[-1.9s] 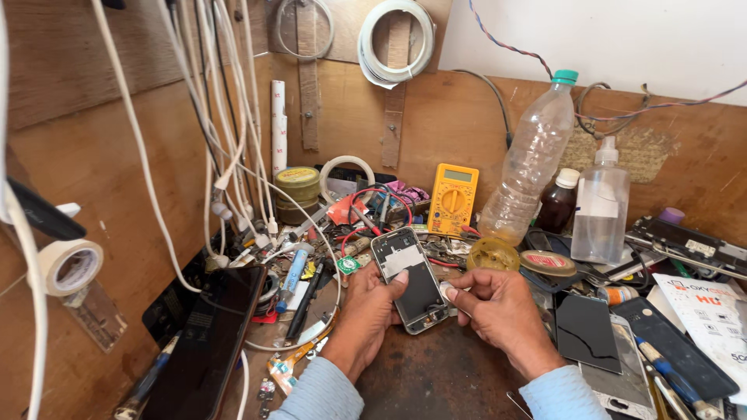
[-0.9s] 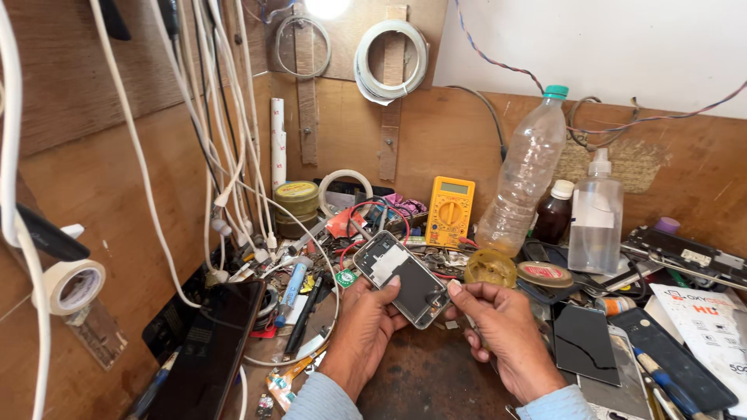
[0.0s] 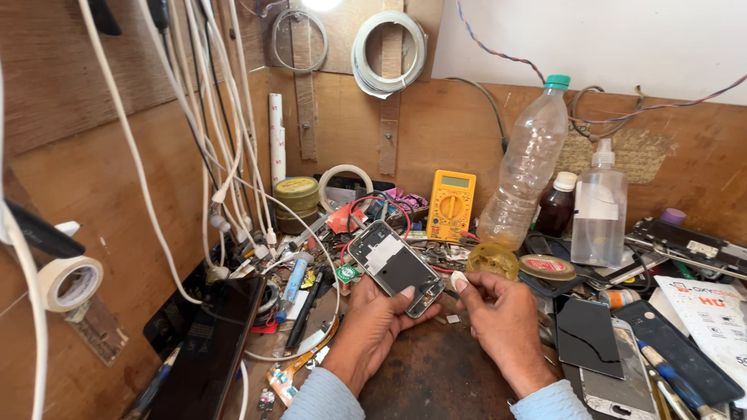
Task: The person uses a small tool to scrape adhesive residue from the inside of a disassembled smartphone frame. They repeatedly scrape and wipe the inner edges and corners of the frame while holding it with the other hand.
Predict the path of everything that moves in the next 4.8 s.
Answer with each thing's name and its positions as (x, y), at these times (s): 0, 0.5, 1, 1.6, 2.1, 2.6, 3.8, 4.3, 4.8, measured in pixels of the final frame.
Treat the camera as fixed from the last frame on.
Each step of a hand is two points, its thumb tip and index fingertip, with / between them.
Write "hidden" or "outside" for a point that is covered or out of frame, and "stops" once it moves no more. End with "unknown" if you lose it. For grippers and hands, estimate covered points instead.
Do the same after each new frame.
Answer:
disassembled smartphone frame: (396, 270) (397, 267) (399, 267) (400, 270) (392, 271) (393, 270) (405, 268) (413, 269) (419, 272)
small scraper blade with blue-white tape: (463, 288) (459, 287) (459, 291) (451, 296) (454, 295) (473, 303) (474, 313) (479, 312) (487, 310)
left hand: (411, 289)/(408, 270) (412, 288)/(406, 266) (416, 290)/(411, 266) (418, 297)/(412, 273) (413, 294)/(408, 275) (413, 288)/(413, 270) (422, 292)/(423, 272) (426, 290)/(425, 279) (418, 271)/(427, 282)
right hand: (459, 282)/(459, 283) (452, 286)/(454, 278) (450, 286)/(457, 287) (448, 291)/(453, 292) (448, 286)/(452, 297) (461, 272)/(460, 282) (457, 285)/(451, 291) (465, 274)/(458, 281) (472, 269)/(466, 281)

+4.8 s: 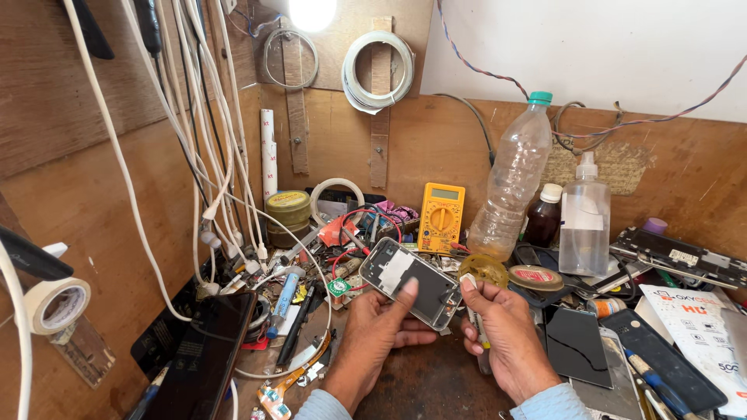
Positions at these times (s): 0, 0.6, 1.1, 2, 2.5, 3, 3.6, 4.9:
disassembled smartphone frame: (411, 283) (410, 309) (413, 325) stops
small scraper blade with blue-white tape: (479, 321) (474, 318) (470, 322) (467, 303) stops
left hand: (410, 283)/(419, 293) (457, 342)/(421, 265) (451, 363)/(432, 290) (454, 357)/(426, 289) (452, 359)/(427, 289) (449, 359)/(432, 287) (451, 357)/(424, 274) (451, 361)/(406, 254)
right hand: (463, 280)/(458, 292) (459, 285)/(457, 303) (455, 288)/(450, 308) (442, 305)/(444, 300) (443, 301)/(445, 301) (444, 299)/(446, 299) (443, 298)/(443, 301) (433, 300)/(432, 296)

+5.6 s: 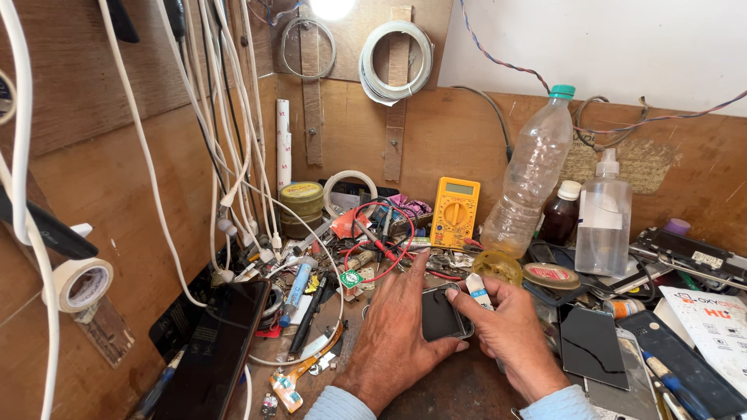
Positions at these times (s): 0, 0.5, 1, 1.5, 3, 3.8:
small scraper blade with blue-white tape: (481, 296) (478, 296) (474, 289) (465, 286) (468, 286) (471, 287)
left hand: (460, 349)/(418, 250) (461, 352)/(424, 250) (418, 282)/(412, 293) (428, 290)/(418, 297) (411, 282)/(413, 270) (424, 305)/(420, 274)
right hand: (454, 294)/(453, 293) (453, 294)/(453, 296) (450, 286)/(448, 291) (440, 283)/(437, 286) (443, 283)/(449, 292) (446, 281)/(448, 296)

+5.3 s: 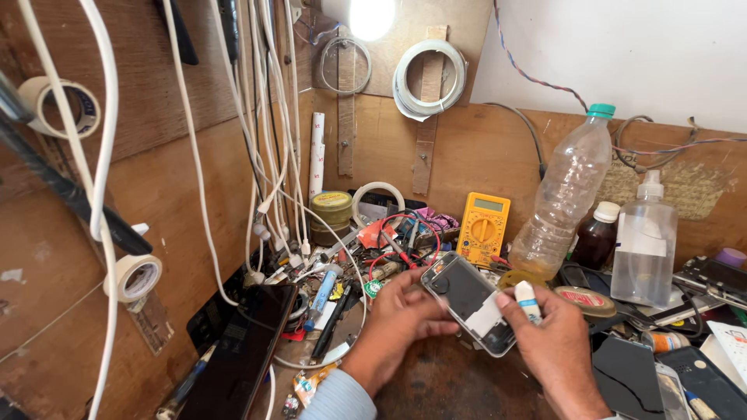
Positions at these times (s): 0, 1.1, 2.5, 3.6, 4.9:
small scraper blade with blue-white tape: (529, 306) (544, 300) (482, 322) stops
left hand: (442, 300)/(434, 273) (431, 313)/(429, 299) (441, 312)/(436, 292) (437, 306)/(431, 287) (435, 315)/(428, 285)
right hand: (501, 299)/(505, 298) (511, 293)/(521, 283) (457, 330)/(464, 319) (456, 325)/(478, 328) (452, 325)/(476, 326)

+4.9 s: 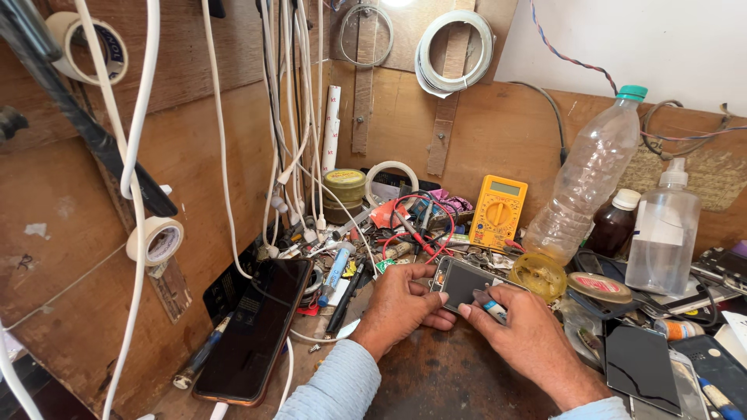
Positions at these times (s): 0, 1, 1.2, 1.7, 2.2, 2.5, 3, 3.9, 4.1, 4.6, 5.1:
small scraper blade with blue-white tape: (494, 308) (501, 308) (503, 307) (503, 307) (502, 308) (503, 308) (509, 310) (518, 314) (522, 315) (504, 301) (498, 302)
right hand: (460, 307)/(483, 310) (467, 313)/(495, 314) (469, 311)/(496, 313) (470, 311)/(497, 312) (468, 312)/(496, 310) (469, 314)/(499, 312) (476, 314)/(505, 314) (483, 317)/(505, 306) (487, 319)/(511, 308) (461, 304)/(492, 304) (458, 304)/(488, 305)

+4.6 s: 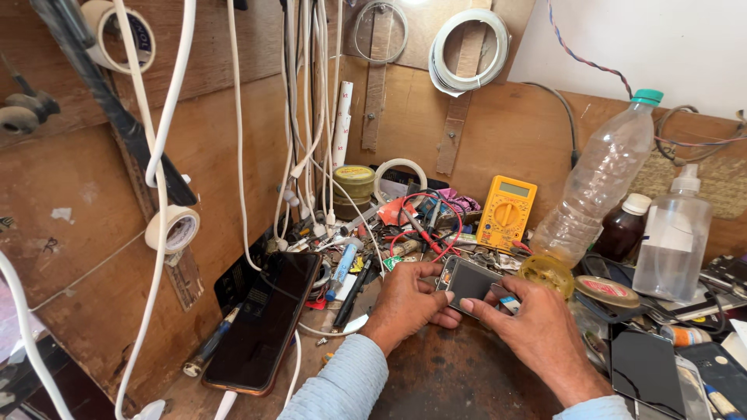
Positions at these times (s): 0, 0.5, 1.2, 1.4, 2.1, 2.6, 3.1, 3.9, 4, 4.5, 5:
small scraper blade with blue-white tape: (509, 302) (503, 303) (509, 304) (516, 307) (526, 313) (536, 310) (520, 310) (523, 312) (526, 310) (509, 307) (532, 313)
right hand: (465, 304)/(497, 305) (463, 304)/(493, 306) (471, 310)/(500, 311) (476, 312)/(508, 317) (491, 320)/(520, 325) (494, 308)/(512, 306) (477, 312)/(508, 322) (482, 314)/(511, 324) (484, 305)/(511, 315) (472, 312)/(503, 316) (492, 320)/(525, 323)

